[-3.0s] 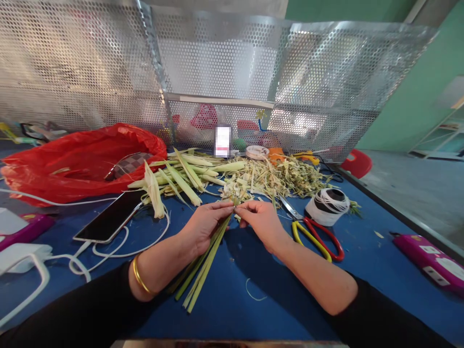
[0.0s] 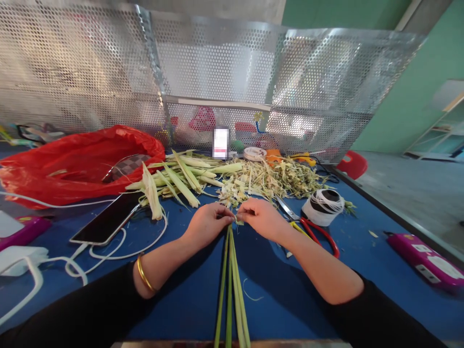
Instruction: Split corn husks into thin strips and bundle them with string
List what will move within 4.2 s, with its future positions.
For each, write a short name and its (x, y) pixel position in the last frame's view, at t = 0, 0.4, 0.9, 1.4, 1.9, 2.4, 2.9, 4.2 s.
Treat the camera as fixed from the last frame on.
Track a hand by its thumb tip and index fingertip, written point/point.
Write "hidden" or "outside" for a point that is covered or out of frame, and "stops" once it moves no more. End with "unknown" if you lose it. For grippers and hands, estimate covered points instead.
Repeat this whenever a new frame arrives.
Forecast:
bundle of green corn husk strips: (231, 271) (232, 273) (232, 274) (231, 280) (233, 281) (232, 279) (231, 275) (234, 271)
left hand: (233, 218)/(234, 220) (233, 222)/(232, 224) (237, 216)/(233, 219) (235, 220)/(234, 223) (237, 227)/(240, 229) (241, 218)/(235, 227) (235, 220)/(235, 219) (232, 212)/(231, 215)
right hand: (238, 216)/(241, 222) (236, 214)/(237, 222) (235, 215)/(237, 223) (233, 216)/(238, 222) (233, 210)/(233, 218) (235, 221)/(239, 223) (236, 225)/(239, 232) (239, 222)/(233, 223)

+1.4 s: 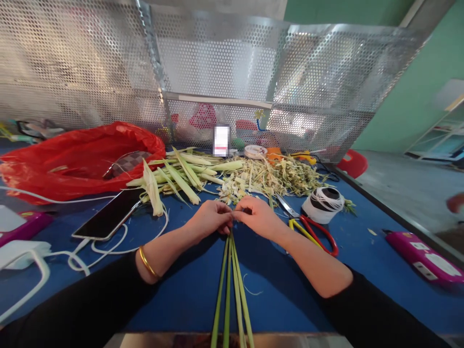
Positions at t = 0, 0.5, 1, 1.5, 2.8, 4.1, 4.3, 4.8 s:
bundle of green corn husk strips: (231, 276) (233, 276) (232, 274) (231, 271) (234, 267) (230, 256) (226, 262) (228, 256)
left hand: (235, 217)/(234, 220) (237, 224)/(240, 225) (241, 215)/(235, 224) (235, 217)/(235, 216) (232, 209)/(231, 212) (217, 203)/(218, 208) (223, 203)/(222, 208) (230, 198)/(227, 203)
right hand: (234, 213)/(238, 219) (233, 207)/(234, 215) (235, 218)/(239, 220) (236, 222)/(239, 228) (239, 219)/(233, 220) (241, 212)/(244, 219) (234, 206)/(237, 216) (236, 204)/(241, 211)

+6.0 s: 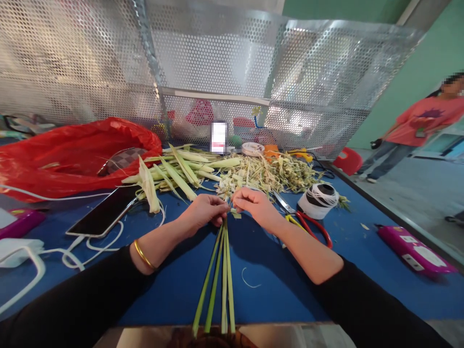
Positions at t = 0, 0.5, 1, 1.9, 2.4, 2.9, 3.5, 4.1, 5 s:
left hand: (233, 206)/(228, 213) (233, 218)/(232, 221) (234, 208)/(230, 215) (230, 211)/(230, 211) (223, 210)/(229, 211) (222, 206)/(228, 205) (230, 203)/(235, 204) (227, 203)/(232, 205) (222, 199)/(216, 205)
right hand: (234, 201)/(237, 209) (231, 202)/(231, 207) (232, 210)/(231, 211) (238, 206)/(231, 201) (234, 212)/(228, 207) (233, 212)/(225, 206) (232, 211)/(227, 203) (232, 207)/(234, 208) (235, 198)/(238, 206)

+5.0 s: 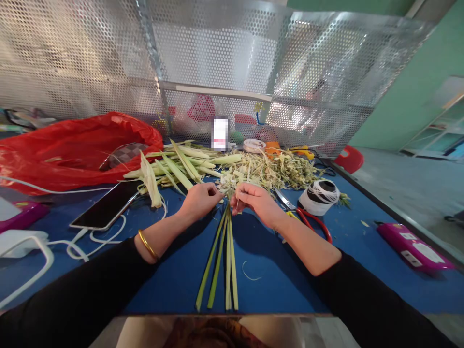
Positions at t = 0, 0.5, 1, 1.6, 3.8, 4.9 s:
bundle of green corn husk strips: (224, 246) (225, 248) (221, 250) (223, 253) (181, 213) (198, 184)
scissors with red and yellow handles: (299, 214) (299, 214) (299, 214) (299, 214) (298, 232) (241, 247)
left hand: (224, 194)/(217, 201) (232, 190)/(224, 198) (232, 194)/(223, 201) (236, 190)/(230, 193) (217, 178)/(206, 193) (210, 181)/(206, 194)
right hand: (236, 193)/(239, 201) (234, 195)/(240, 202) (231, 200)/(236, 205) (229, 196)/(233, 205) (300, 250)/(290, 232) (259, 207)/(217, 223)

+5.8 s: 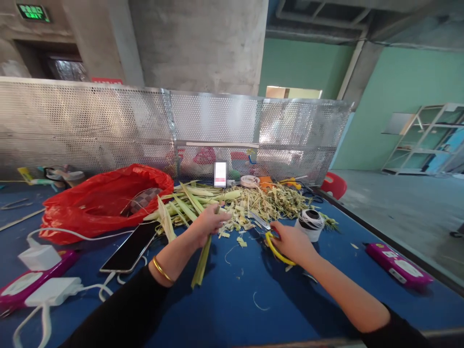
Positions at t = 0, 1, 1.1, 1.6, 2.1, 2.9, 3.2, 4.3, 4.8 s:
bundle of green corn husk strips: (206, 246) (272, 193) (266, 193) (247, 206) (233, 212) (230, 232) (242, 232) (242, 241) (243, 241)
scissors with red and yellow handles: (273, 238) (290, 240) stops
left hand: (231, 212)/(229, 212) (229, 215)/(236, 229) (232, 217)/(235, 223) (250, 231)/(254, 241) (240, 225)/(246, 228) (234, 221)/(240, 224) (253, 234)/(257, 243) stops
right hand: (271, 238)/(270, 230) (259, 206)/(257, 211) (257, 205)/(259, 214) (248, 218)/(250, 230) (251, 226)/(245, 226) (238, 260)/(228, 258) (247, 219)/(251, 222) (242, 225)/(249, 234) (250, 215)/(254, 224)

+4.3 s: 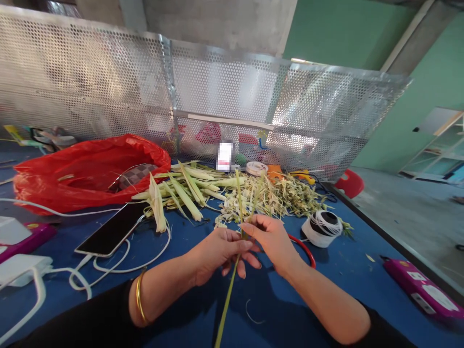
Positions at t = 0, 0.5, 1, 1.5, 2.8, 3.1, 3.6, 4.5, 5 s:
bundle of green corn husk strips: (239, 242) (241, 241) (234, 244) (223, 242) (235, 236) (235, 232) (240, 224) (242, 230) (244, 228)
left hand: (256, 241)/(260, 251) (254, 239)/(260, 249) (244, 227)/(247, 243) (226, 207)/(233, 213) (241, 216)/(246, 232) (241, 215)/(244, 230) (246, 218)/(248, 219) (248, 221)/(249, 236) (251, 224)/(251, 235)
right hand: (242, 223)/(249, 233) (254, 211)/(257, 222) (243, 240)/(240, 242) (229, 261)/(223, 254) (249, 234)/(243, 233) (249, 222)/(249, 229) (252, 223)/(254, 228) (255, 225)/(248, 224) (249, 219)/(256, 232)

